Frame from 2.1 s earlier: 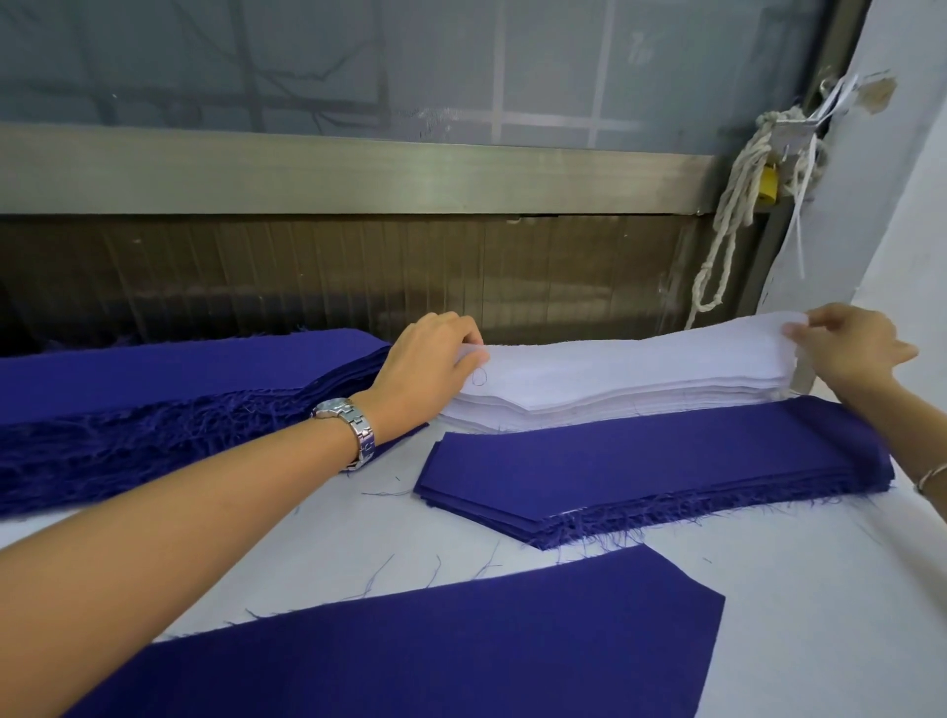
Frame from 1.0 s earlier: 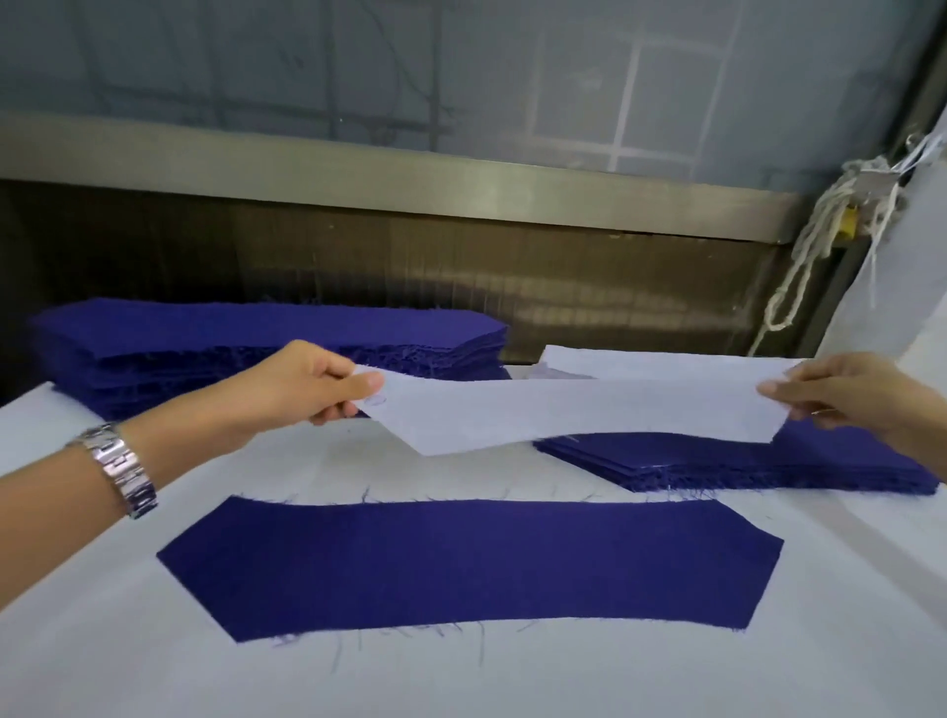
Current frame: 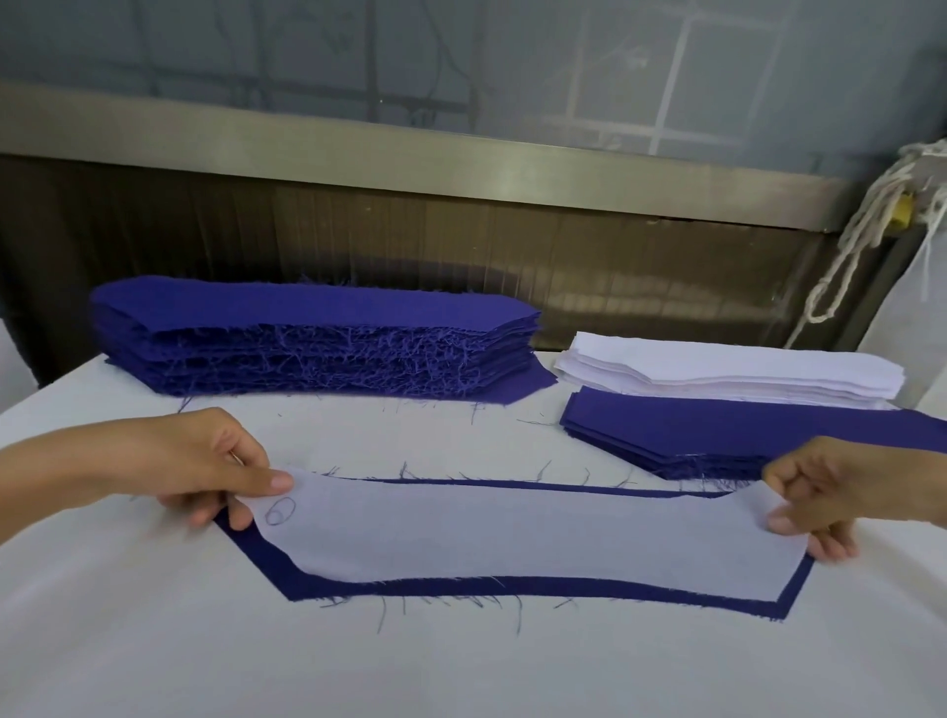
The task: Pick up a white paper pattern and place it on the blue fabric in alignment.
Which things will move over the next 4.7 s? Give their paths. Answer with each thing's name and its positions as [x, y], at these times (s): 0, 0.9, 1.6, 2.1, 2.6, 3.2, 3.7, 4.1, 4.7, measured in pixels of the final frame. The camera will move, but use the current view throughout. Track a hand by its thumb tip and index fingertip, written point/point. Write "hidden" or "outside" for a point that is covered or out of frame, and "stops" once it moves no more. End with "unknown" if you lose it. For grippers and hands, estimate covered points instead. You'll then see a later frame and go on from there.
white paper collar pattern: [525, 533] [520, 534] [516, 534] [516, 563] stops
white paper collar pattern: [735, 363] [735, 363] [735, 363] [735, 363] [735, 363] [729, 362] [732, 362] [739, 356] [733, 344]
left hand: [292, 484]/[261, 516] [301, 493]/[228, 511] [256, 507]/[193, 505] [448, 394]/[422, 405] [638, 336]/[639, 332] [634, 344]/[625, 345] [639, 349]/[622, 352] [637, 348]/[630, 321] [634, 313]/[621, 318]
right hand: [760, 520]/[797, 509] [759, 508]/[790, 513] [780, 520]/[795, 517] [788, 431]/[799, 446] [866, 352]/[858, 365] [867, 360]/[865, 377] [837, 358]/[848, 359] [869, 351]/[864, 355] [889, 337]/[883, 341]

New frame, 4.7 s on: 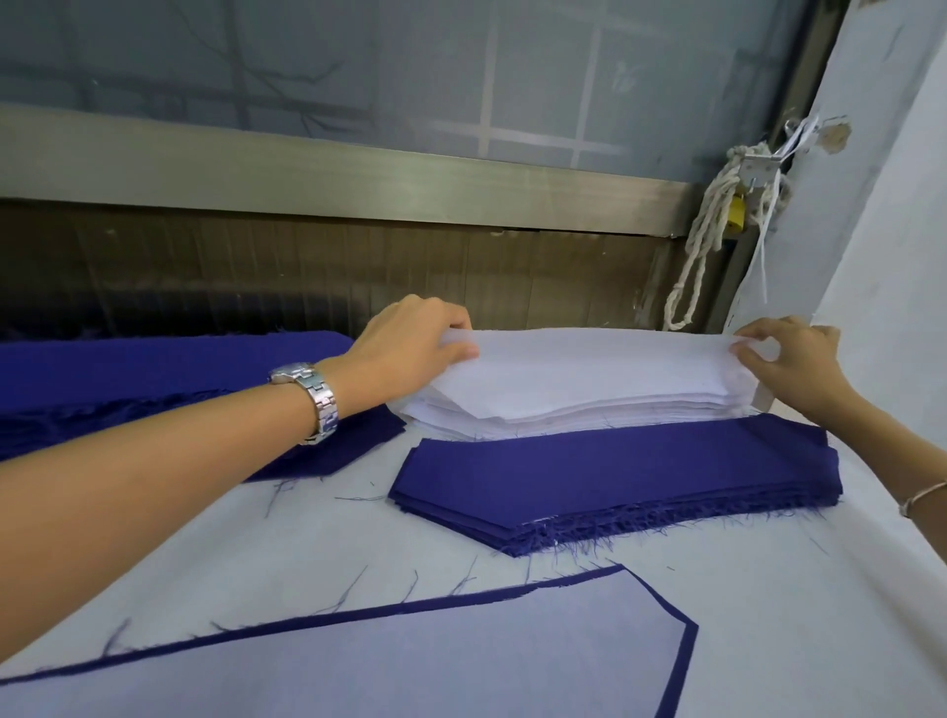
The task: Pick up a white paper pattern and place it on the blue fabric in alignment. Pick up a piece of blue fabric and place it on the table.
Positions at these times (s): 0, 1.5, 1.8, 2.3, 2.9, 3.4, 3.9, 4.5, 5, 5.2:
white paper collar pattern: [595, 364] [324, 675] [332, 688] [325, 692] [317, 692] [330, 682] [306, 708] stops
left hand: [478, 343]/[465, 349] outside outside outside outside outside outside [46, 340]/[61, 338] [72, 350]/[79, 332] [75, 349]/[76, 328]
right hand: [740, 340]/[736, 344] [616, 583]/[626, 581] [615, 599]/[634, 592] [611, 599]/[624, 595] [628, 602]/[647, 580] [622, 592]/[638, 581] [408, 365]/[406, 378] [328, 330]/[341, 324] [306, 333]/[306, 339] [305, 334]/[301, 336]

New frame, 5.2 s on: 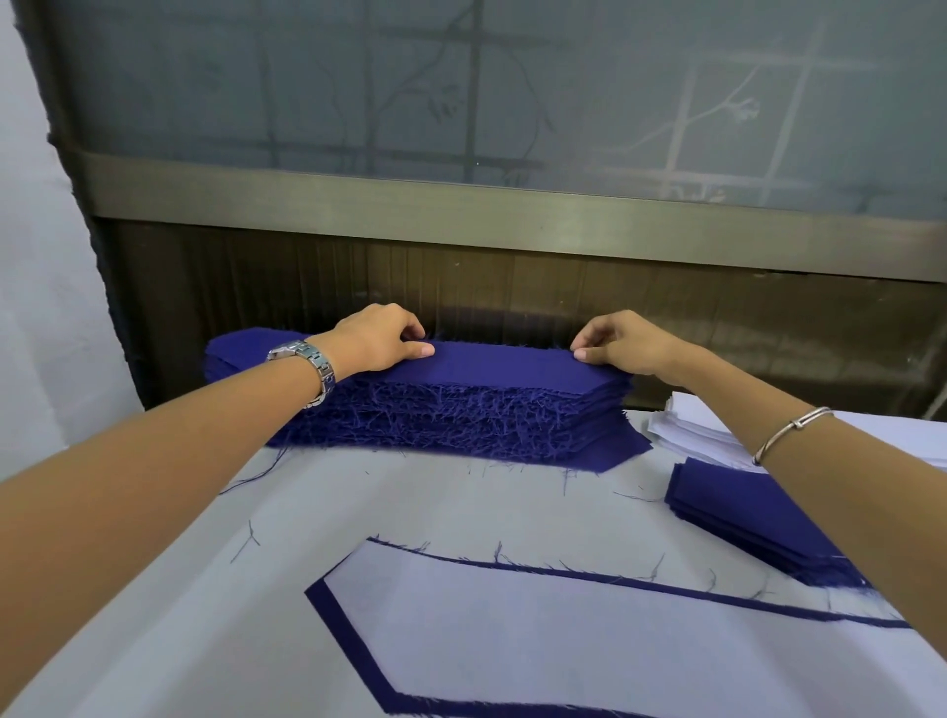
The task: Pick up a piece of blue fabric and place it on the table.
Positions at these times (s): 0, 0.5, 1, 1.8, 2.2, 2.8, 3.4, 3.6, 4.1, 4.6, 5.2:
blue fabric collar piece: [423, 366] [425, 366] [429, 365] [428, 354] [430, 336] [624, 511] [678, 691] [677, 693] [690, 694] [676, 686] [673, 690]
left hand: [433, 346]/[423, 331] [432, 347]/[425, 339] [428, 350]/[438, 332] [304, 334]/[309, 323] [256, 293]/[252, 284] [357, 433]/[357, 417] [367, 562]/[354, 565] [370, 563]/[343, 572] [370, 564]/[322, 585] [379, 566]/[326, 584] [362, 574]/[277, 577]
right hand: [575, 351]/[572, 353] [574, 352]/[579, 356] [587, 345]/[599, 348] [612, 316]/[603, 313] [643, 309]/[633, 302] [875, 482]/[878, 486] [925, 626]/[919, 622] [941, 636]/[931, 628] outside [933, 632]/[918, 629] outside

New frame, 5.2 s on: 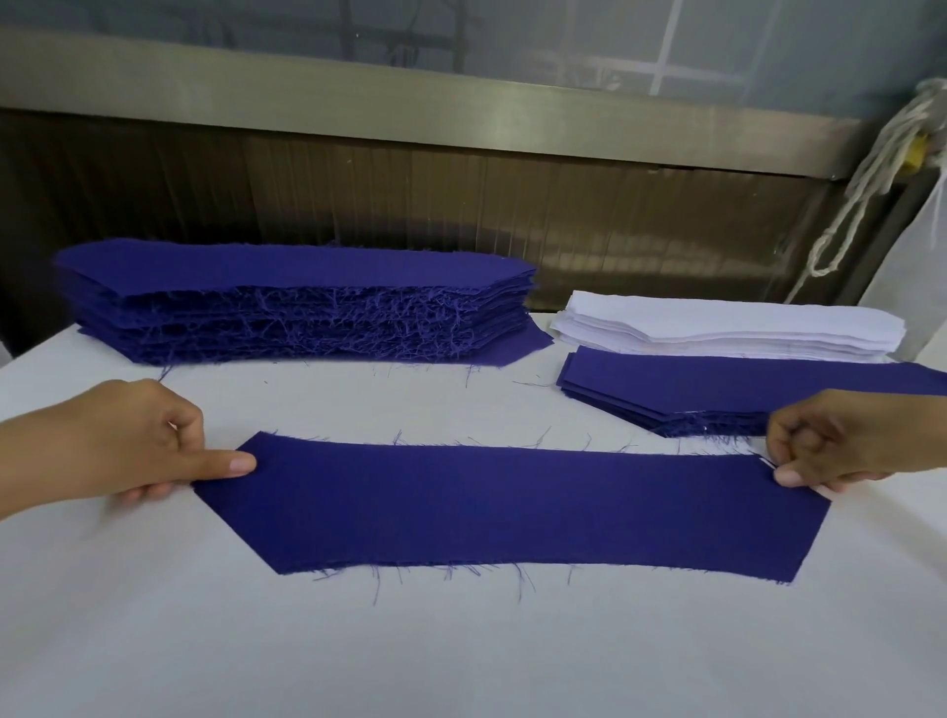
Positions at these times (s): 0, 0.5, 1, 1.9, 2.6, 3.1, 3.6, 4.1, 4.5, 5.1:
blue fabric collar piece: [513, 506] [519, 507] [511, 506] [505, 504] [509, 505] [505, 505] [506, 505] [503, 505] [512, 484] [512, 505]
left hand: [247, 463]/[167, 483] [254, 461]/[257, 429] [256, 473]/[256, 439] [233, 468]/[252, 453] [235, 467]/[246, 451] [245, 484]/[242, 461] [237, 464]/[240, 453] [226, 455]/[222, 450] [246, 449]/[212, 467] [257, 465]/[212, 483]
right hand: [771, 479]/[779, 469] [782, 474]/[766, 449] [770, 468]/[741, 453] [758, 454]/[748, 462] [759, 449]/[747, 448] [754, 473]/[742, 460] [762, 470]/[744, 460] [769, 454]/[760, 465] [775, 434]/[745, 445] [770, 469]/[786, 471]

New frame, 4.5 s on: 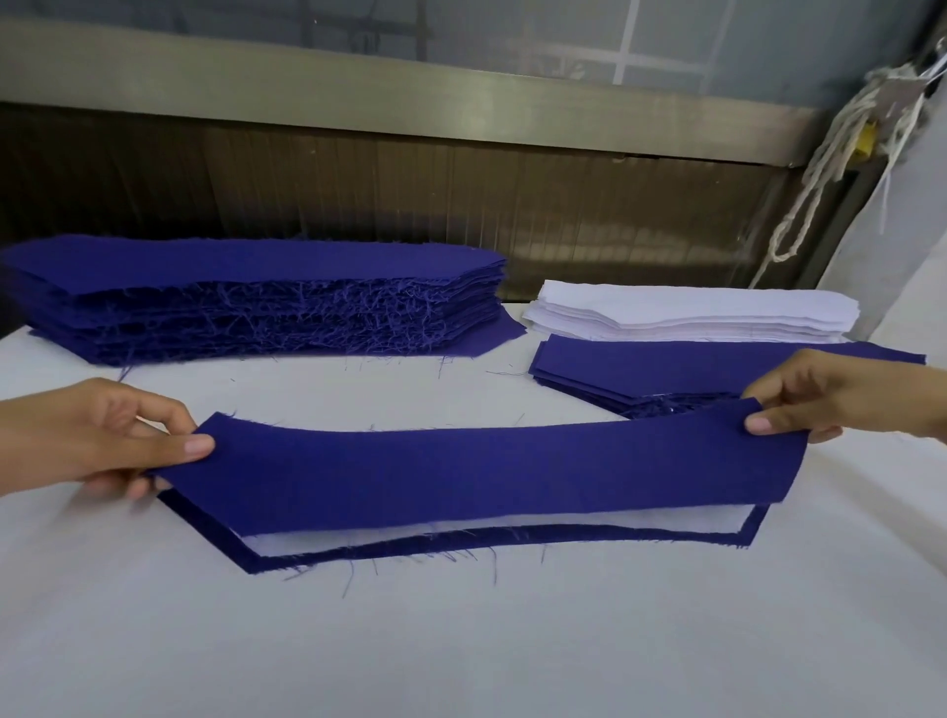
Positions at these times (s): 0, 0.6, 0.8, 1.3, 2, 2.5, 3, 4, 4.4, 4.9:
blue fabric collar piece: [485, 472] [486, 492] [487, 493] [480, 491] [488, 493] [497, 489] [497, 491] [656, 331] [729, 340] [715, 368]
left hand: [212, 448]/[178, 468] [224, 463]/[179, 484] [229, 464]/[183, 485] [186, 462]/[155, 462] [208, 466]/[217, 450] [212, 476]/[246, 416] [215, 480]/[230, 449] [450, 325]/[448, 341] [556, 317]/[549, 328] [551, 349]/[536, 362]
right hand: [736, 413]/[710, 426] [732, 446]/[748, 449] [733, 441]/[744, 448] [737, 451]/[753, 449] [718, 451]/[728, 453] [740, 454]/[730, 440] [737, 446]/[738, 441] [846, 297]/[847, 306] [899, 326]/[907, 331] [872, 358]/[890, 373]

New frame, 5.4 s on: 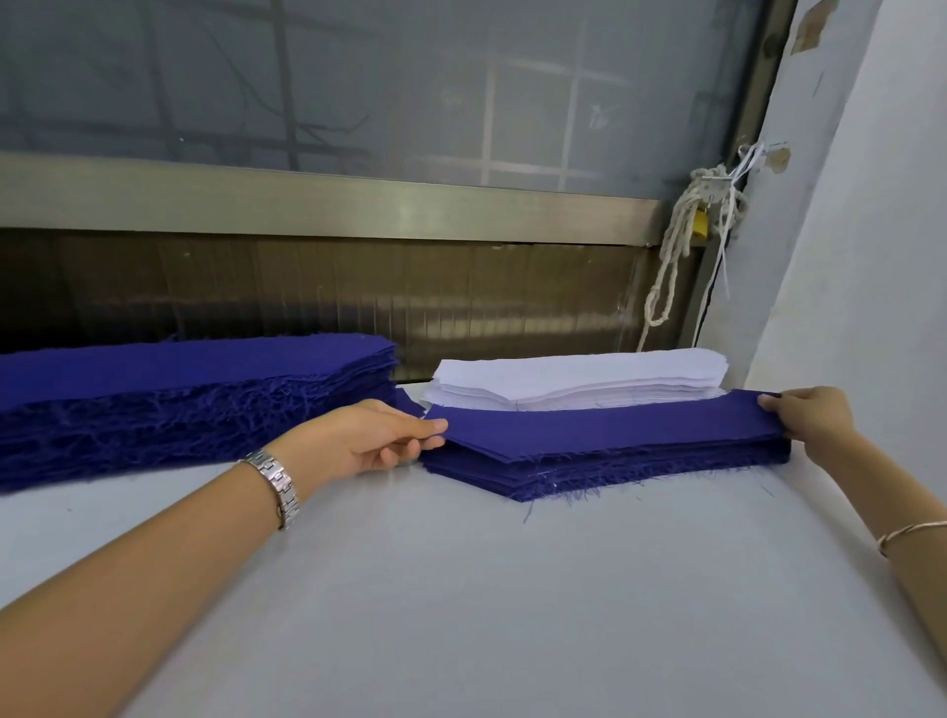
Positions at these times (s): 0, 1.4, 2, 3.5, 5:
blue fabric collar piece: [178, 366] [178, 366] [149, 369] [159, 338] [388, 610]
left hand: [448, 432]/[443, 443] [142, 329]/[136, 334] [47, 354]/[66, 346] outside [122, 586]/[72, 604]
right hand: [764, 411]/[789, 420] [421, 319]/[414, 329] [352, 328]/[361, 337] [381, 295]/[379, 281] [607, 516]/[636, 501]

